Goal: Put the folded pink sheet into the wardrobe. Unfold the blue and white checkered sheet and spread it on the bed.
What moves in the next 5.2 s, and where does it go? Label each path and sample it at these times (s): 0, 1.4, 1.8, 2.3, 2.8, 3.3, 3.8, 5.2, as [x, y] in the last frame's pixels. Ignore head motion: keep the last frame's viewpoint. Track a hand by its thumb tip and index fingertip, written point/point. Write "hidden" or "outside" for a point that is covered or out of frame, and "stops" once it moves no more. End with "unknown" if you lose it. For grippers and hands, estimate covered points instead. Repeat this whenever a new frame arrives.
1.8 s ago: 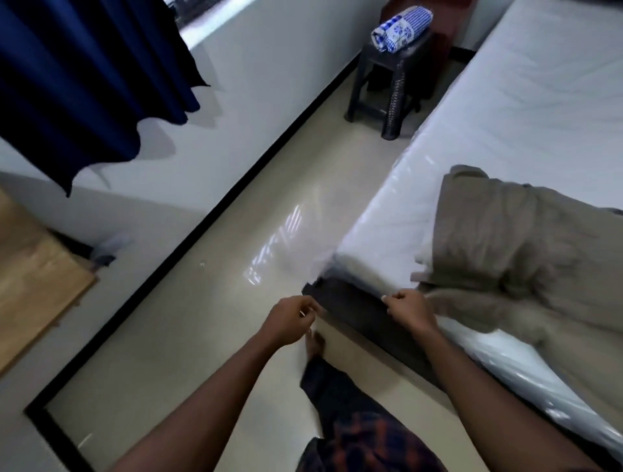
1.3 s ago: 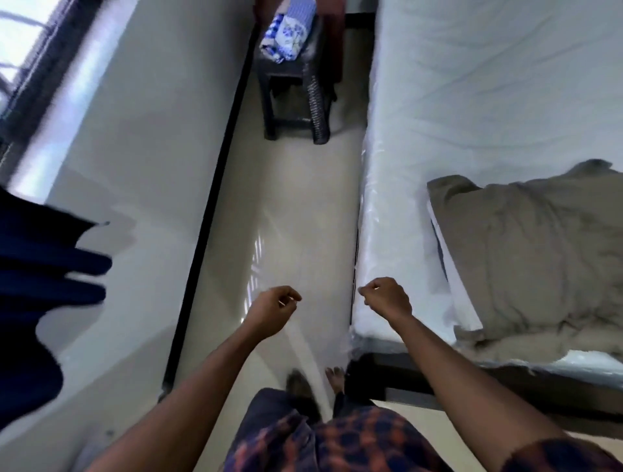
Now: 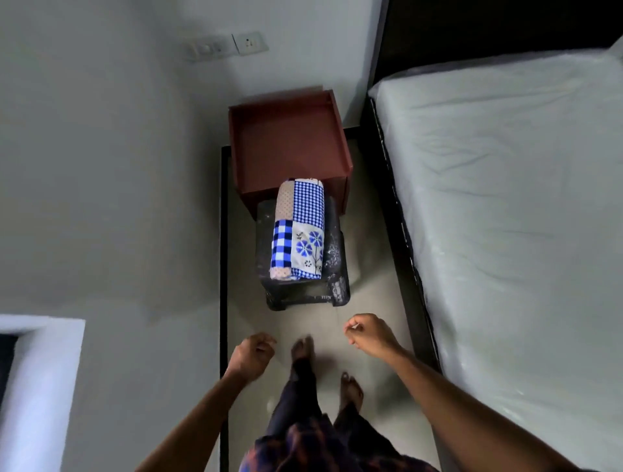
blue and white checkered patchwork sheet: [298, 230] [449, 182] [570, 209] [550, 224] [586, 202] [583, 279] [582, 281] [585, 294]
left hand: [268, 351]/[276, 346] [447, 185]/[456, 165] [552, 175]/[545, 170] [522, 207]/[507, 213] outside/[612, 215] [561, 264]/[580, 269] [592, 286]/[591, 269] [554, 312]/[582, 287]
right hand: [348, 336]/[345, 337] [456, 161]/[460, 181] [558, 204]/[561, 214] [494, 231]/[531, 208] [583, 228]/[597, 228] [592, 346]/[578, 361] outside outside

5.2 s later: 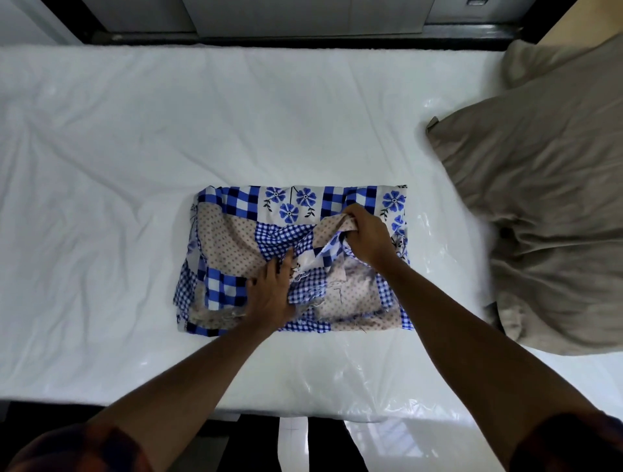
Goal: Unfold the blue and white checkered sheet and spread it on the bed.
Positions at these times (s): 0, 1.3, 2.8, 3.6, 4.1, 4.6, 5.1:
blue and white checkered patchwork sheet: [294, 258] [284, 259] [280, 218] [295, 216] [301, 210] [300, 210] [310, 212]
left hand: [308, 303]/[286, 257] [231, 265]/[197, 222] [215, 209]/[194, 186] [266, 226]/[266, 207] [263, 209]/[269, 199] [260, 160]/[246, 146] [203, 296]/[187, 302]
right hand: [347, 231]/[344, 216] [306, 184]/[299, 198] [263, 77]/[248, 45] [358, 259]/[341, 222] [374, 154]/[359, 148] [322, 202]/[317, 182] [253, 291]/[246, 270]

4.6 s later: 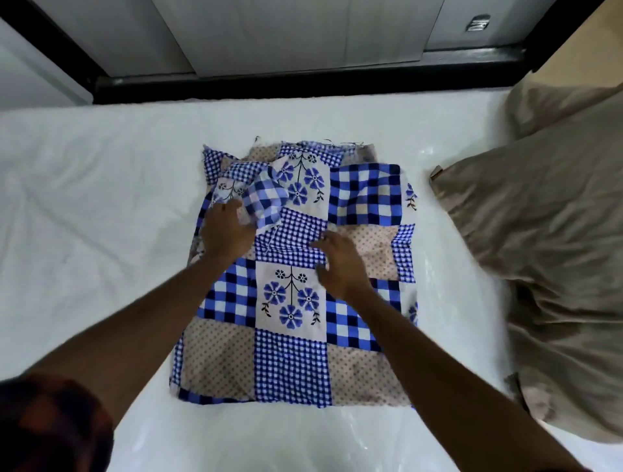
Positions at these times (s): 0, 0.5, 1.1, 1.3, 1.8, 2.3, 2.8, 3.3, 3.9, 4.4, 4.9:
blue and white checkered patchwork sheet: [297, 275] [309, 272] [289, 291] [287, 288] [265, 333] [256, 336] [257, 328] [245, 326] [258, 329] [256, 332] [279, 381]
left hand: [253, 225]/[238, 209] [197, 370]/[181, 376] [176, 354]/[173, 356] [179, 341]/[184, 345] [160, 394]/[159, 387] [159, 342]/[150, 328] [184, 257]/[179, 250] [192, 270]/[196, 260] [197, 376]/[189, 335] outside/[202, 459] outside
right hand: [320, 267]/[314, 244] [248, 367]/[242, 341] [210, 362]/[211, 359] [227, 339]/[224, 349] outside/[158, 466] [199, 320]/[224, 291] [178, 273]/[174, 274] [188, 250]/[197, 266] [282, 280]/[291, 280] [314, 332]/[324, 328] outside/[415, 471]

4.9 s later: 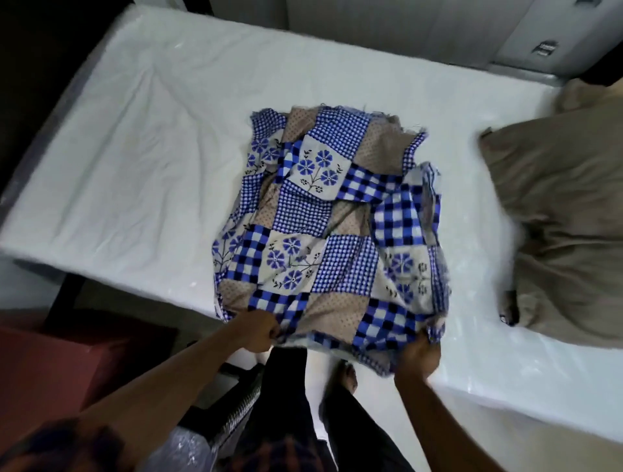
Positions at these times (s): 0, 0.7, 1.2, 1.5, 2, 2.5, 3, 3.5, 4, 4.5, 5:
blue and white checkered patchwork sheet: [333, 238] [340, 238] [322, 216] [290, 196] [274, 194] [302, 202] [312, 205] [319, 187] [322, 180] [325, 197] [335, 218]
left hand: [264, 338]/[264, 343] [361, 207]/[376, 185] [331, 162]/[339, 151] [256, 144]/[253, 139] [266, 154]/[257, 138] [294, 162]/[286, 144] [333, 207]/[342, 200] [292, 131]/[295, 121] [317, 165]/[314, 156] [323, 179]/[310, 172] [322, 229]/[313, 203]
right hand: [423, 331]/[419, 336] [397, 209]/[429, 206] [380, 178]/[387, 164] [337, 156]/[351, 139] [322, 157]/[323, 150] [429, 224]/[436, 220] [391, 218]/[402, 191] [416, 203]/[413, 186] [352, 220]/[366, 201] [403, 285]/[404, 281] [373, 265]/[372, 257]

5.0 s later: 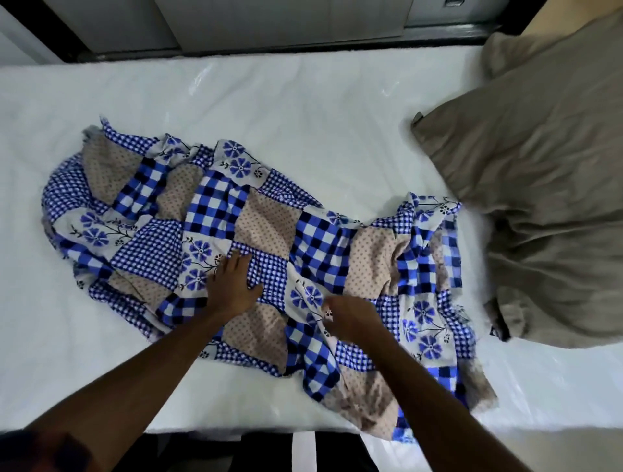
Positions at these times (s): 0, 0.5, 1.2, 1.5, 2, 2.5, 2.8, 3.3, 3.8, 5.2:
blue and white checkered patchwork sheet: [273, 272] [265, 276] [243, 264] [224, 257] [226, 222] [250, 193] [257, 205] [247, 218] [224, 240] [177, 283]
left hand: [263, 286]/[245, 257] [250, 277]/[210, 253] [206, 262]/[205, 261] [129, 253]/[118, 269] [108, 164]/[112, 156] [199, 203]/[183, 203] [212, 253]/[211, 255] [132, 203]/[140, 210] [165, 315]/[160, 332] [75, 415]/[60, 411]
right hand: [328, 322]/[326, 309] [342, 265]/[331, 232] [270, 268]/[272, 246] [191, 214]/[197, 186] [222, 146]/[224, 141] [212, 201]/[231, 178] [217, 280]/[236, 247] [192, 244]/[185, 221] [194, 355]/[213, 323] [93, 361]/[76, 356]

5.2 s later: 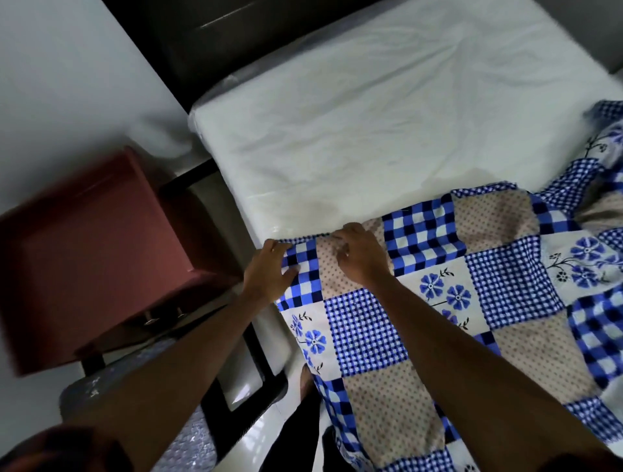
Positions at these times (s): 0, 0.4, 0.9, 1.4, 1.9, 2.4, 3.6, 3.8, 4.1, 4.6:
blue and white checkered patchwork sheet: [477, 302] [464, 313] [463, 327] [492, 318] [501, 343] [489, 347] [489, 421] [491, 427] [512, 428] [518, 366]
left hand: [295, 266]/[287, 249] [293, 287]/[291, 288] [302, 328]/[294, 324] [306, 333]/[303, 285] [340, 385]/[355, 328] [336, 401]/[353, 333] outside/[419, 406] [373, 467]/[411, 409] [407, 432]/[405, 403] [452, 316]/[466, 313]
right hand: [342, 252]/[335, 233] [335, 239]/[356, 238] [316, 309]/[309, 304] [402, 366]/[395, 366] [373, 454]/[409, 404] [374, 429]/[384, 413] outside outside outside [589, 384]/[577, 379]

